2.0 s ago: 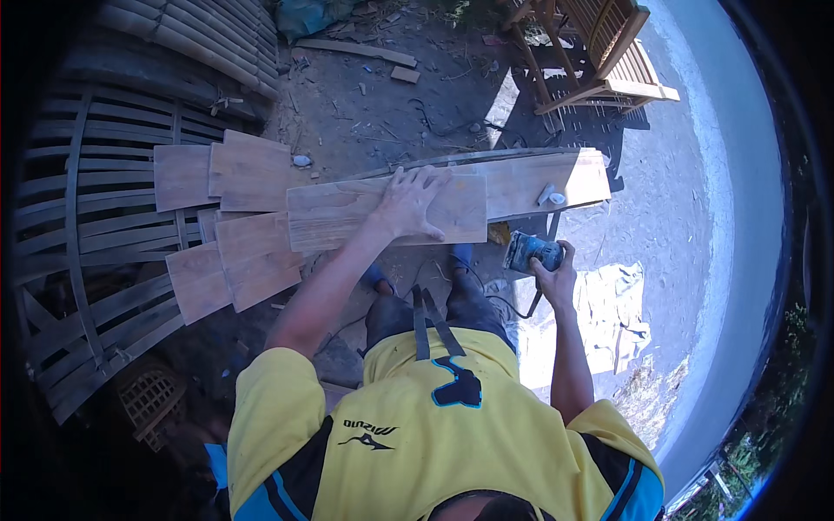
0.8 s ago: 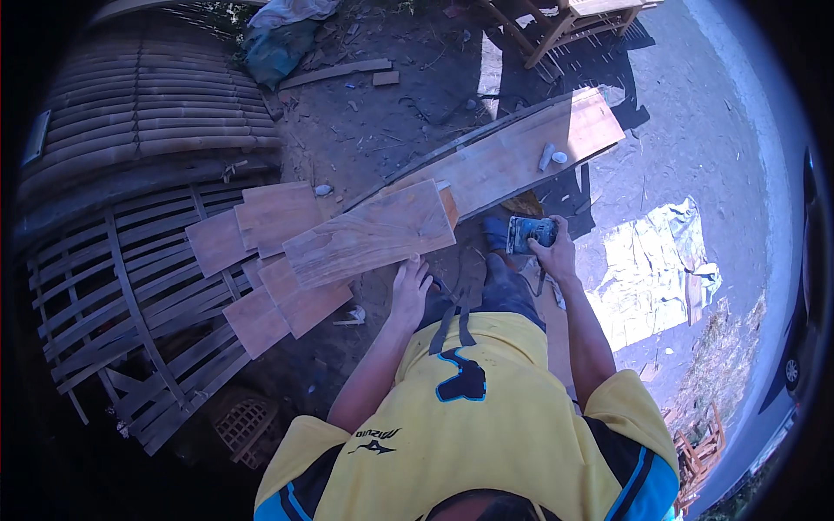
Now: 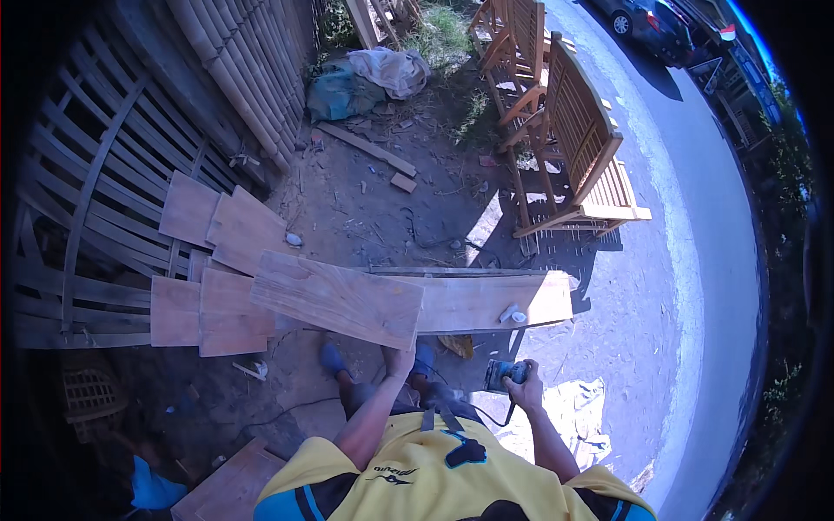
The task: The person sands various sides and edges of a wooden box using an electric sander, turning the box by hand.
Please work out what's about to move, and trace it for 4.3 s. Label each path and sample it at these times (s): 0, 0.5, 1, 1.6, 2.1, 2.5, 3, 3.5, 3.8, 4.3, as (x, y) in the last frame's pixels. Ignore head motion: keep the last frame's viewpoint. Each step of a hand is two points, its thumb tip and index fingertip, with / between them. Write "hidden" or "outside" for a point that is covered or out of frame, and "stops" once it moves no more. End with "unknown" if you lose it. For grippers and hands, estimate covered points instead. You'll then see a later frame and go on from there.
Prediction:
wooden drawer box: (339, 300) (323, 268) (377, 278) (381, 292) (368, 303) (379, 299) (382, 302) (389, 302) (391, 303) (383, 299)
blue electric sander: (507, 375) (494, 355) (513, 361) (487, 328) (419, 298) (431, 304) (380, 317) (378, 324) (480, 300) (363, 301)
left hand: (416, 331)/(404, 320) (286, 271)/(274, 262) (334, 282)/(328, 276) (346, 305)/(342, 293) (299, 265)/(304, 263) (328, 259)/(336, 259) (325, 265)/(332, 265) (325, 264)/(334, 262) (331, 266)/(339, 265) (325, 261)/(335, 264)
right hand: (506, 379)/(528, 359) (494, 361)/(516, 342) (514, 366)/(539, 349) (490, 336)/(515, 302) (421, 304)/(448, 272) (431, 308)/(460, 277) (378, 331)/(404, 296) (383, 336)/(408, 300) (477, 304)/(511, 278) (363, 315)/(384, 276)

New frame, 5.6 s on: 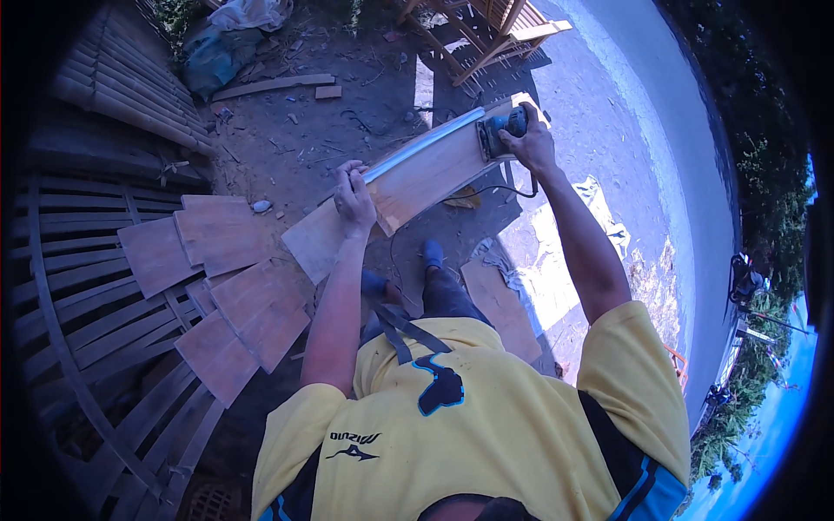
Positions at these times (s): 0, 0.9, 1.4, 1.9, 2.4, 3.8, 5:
wooden drawer box: (427, 169) (422, 168) (402, 178) (400, 178) (396, 179) (427, 166) (416, 162)
blue electric sander: (502, 130) (424, 185) (462, 150) (498, 129) (460, 141) (395, 190) (378, 206)
left hand: (355, 169)/(358, 163) (334, 178)/(341, 172) (319, 186)/(327, 181) (318, 184)/(324, 182) (306, 189)/(320, 180) (336, 176)/(355, 173) (368, 205)/(342, 192)
right hand: (498, 134)/(518, 104) (433, 199)/(430, 152) (458, 167)/(464, 126) (492, 145)/(501, 107) (456, 158)/(462, 114) (398, 200)/(402, 151) (393, 214)/(357, 170)

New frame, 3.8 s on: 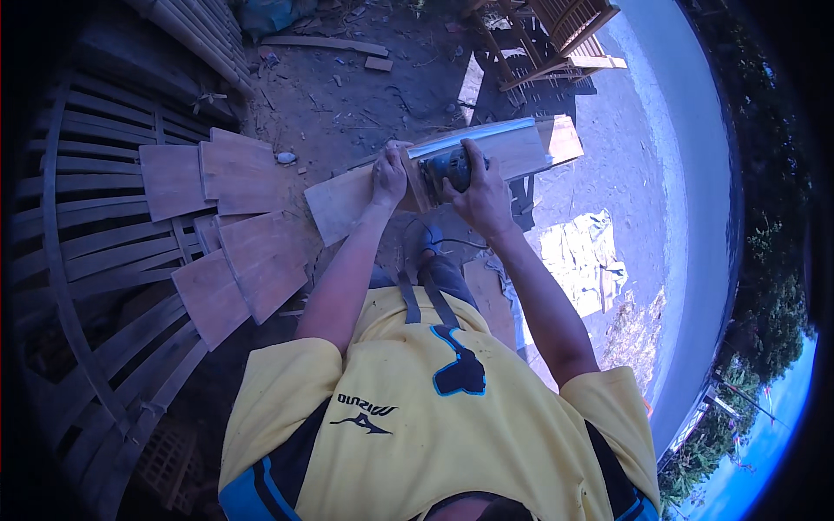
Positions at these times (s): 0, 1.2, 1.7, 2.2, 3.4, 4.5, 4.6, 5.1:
wooden drawer box: (477, 159) (465, 153) (456, 160) (459, 156) (460, 152) stops
blue electric sander: (447, 172) (431, 182) (413, 181) (414, 189) (407, 146) (452, 183) (454, 181) (460, 166)
left hand: (390, 143)/(406, 146) (408, 180)/(386, 160) (425, 180)/(390, 160) (426, 175)/(388, 162) (421, 187)/(387, 164) (417, 184)/(380, 164) stops
right hand: (446, 183)/(465, 138) (443, 194)/(424, 143) (424, 193)/(395, 146) (428, 202)/(394, 160) (413, 155)/(394, 102) (468, 194)/(433, 168) (468, 192)/(434, 164) (475, 180)/(444, 147)

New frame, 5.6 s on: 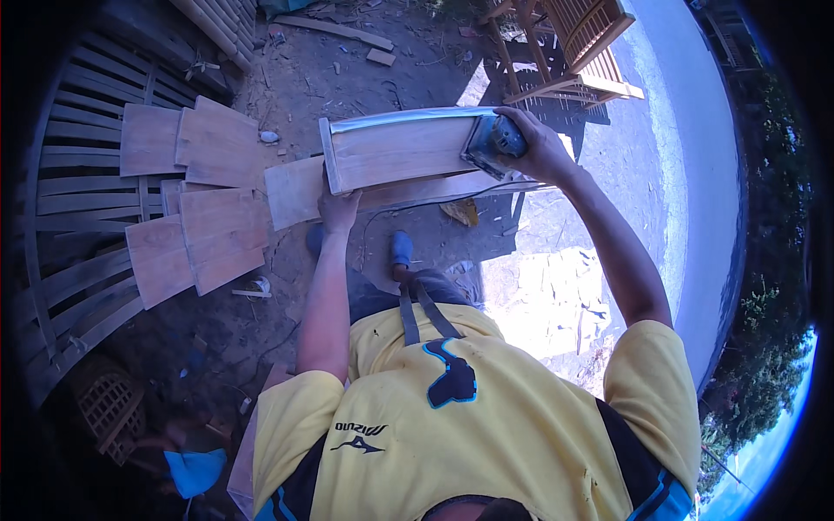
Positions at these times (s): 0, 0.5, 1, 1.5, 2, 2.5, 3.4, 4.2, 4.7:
wooden drawer box: (407, 151) (402, 150) (384, 154) (382, 148) (387, 145) (398, 146) (414, 151) (408, 148) (407, 150)
blue electric sander: (495, 142) (408, 148) (436, 149) (501, 131) (447, 131) (440, 142) (483, 180) (412, 159) (405, 138)
left hand: (360, 188)/(332, 163) (352, 186)/(345, 173) (346, 194)/(328, 180) (340, 184)/(325, 176) (320, 190)/(315, 169) (327, 109)/(325, 120) (363, 112)/(350, 120) (325, 95)/(345, 112) (311, 99)/(337, 113)
right hand: (498, 164)/(489, 117) (403, 175)/(421, 116) (428, 171)/(462, 123) (495, 138)/(531, 113) (435, 151)/(468, 107) (428, 166)/(464, 117) (477, 187)/(523, 184) (395, 177)/(442, 139) (393, 158)/(434, 115)

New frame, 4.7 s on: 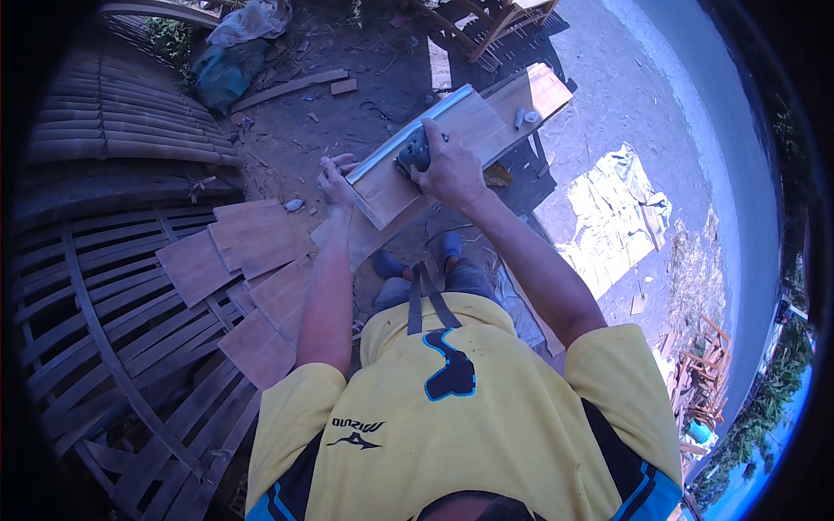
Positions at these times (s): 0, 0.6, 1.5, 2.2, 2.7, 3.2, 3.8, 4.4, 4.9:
blue electric sander: (417, 152) (409, 165) (512, 103) (401, 206) (390, 208) (368, 218) (357, 197) (323, 176) (415, 175)
left hand: (321, 158)/(349, 156) (331, 151)/(360, 153) (342, 147)/(368, 151) (319, 152)/(350, 149) (403, 214)/(370, 198) (407, 190)/(369, 189) (409, 185)/(372, 187) (404, 189)/(369, 190) (404, 194)/(363, 194)
right hand: (417, 173)/(429, 121) (416, 178)/(425, 126) (509, 102)/(533, 74) (423, 212)/(375, 205) (406, 214)/(365, 177) (382, 220)/(336, 195) (365, 197)/(321, 173) (327, 187)/(290, 168) (439, 177)/(391, 158)

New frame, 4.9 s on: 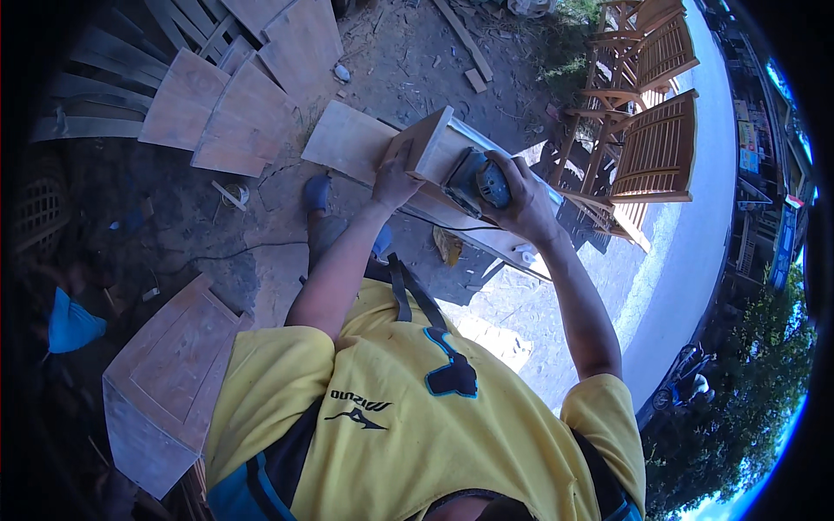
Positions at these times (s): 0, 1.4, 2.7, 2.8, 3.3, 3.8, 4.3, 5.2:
wooden drawer box: (472, 176) (458, 170) (436, 156) (431, 155) (430, 130) (456, 141) (435, 163) (431, 172)
blue electric sander: (478, 181) (490, 186) (474, 334) (483, 326) (486, 292) (505, 311) (534, 278) (495, 162)
left hand: (425, 175)/(407, 136) (402, 171)/(397, 151) (495, 227)/(484, 212) (491, 215)/(478, 200) (431, 111)/(414, 99) (397, 72)/(394, 72) (374, 127)/(375, 124) (391, 175)/(392, 170)
right hand: (483, 204)/(489, 153) (475, 202)/(513, 167) (478, 333)/(497, 338) (484, 324)/(504, 328) (487, 294)/(509, 293) (505, 312)/(526, 314) (531, 280)/(559, 282) (483, 169)/(526, 159)

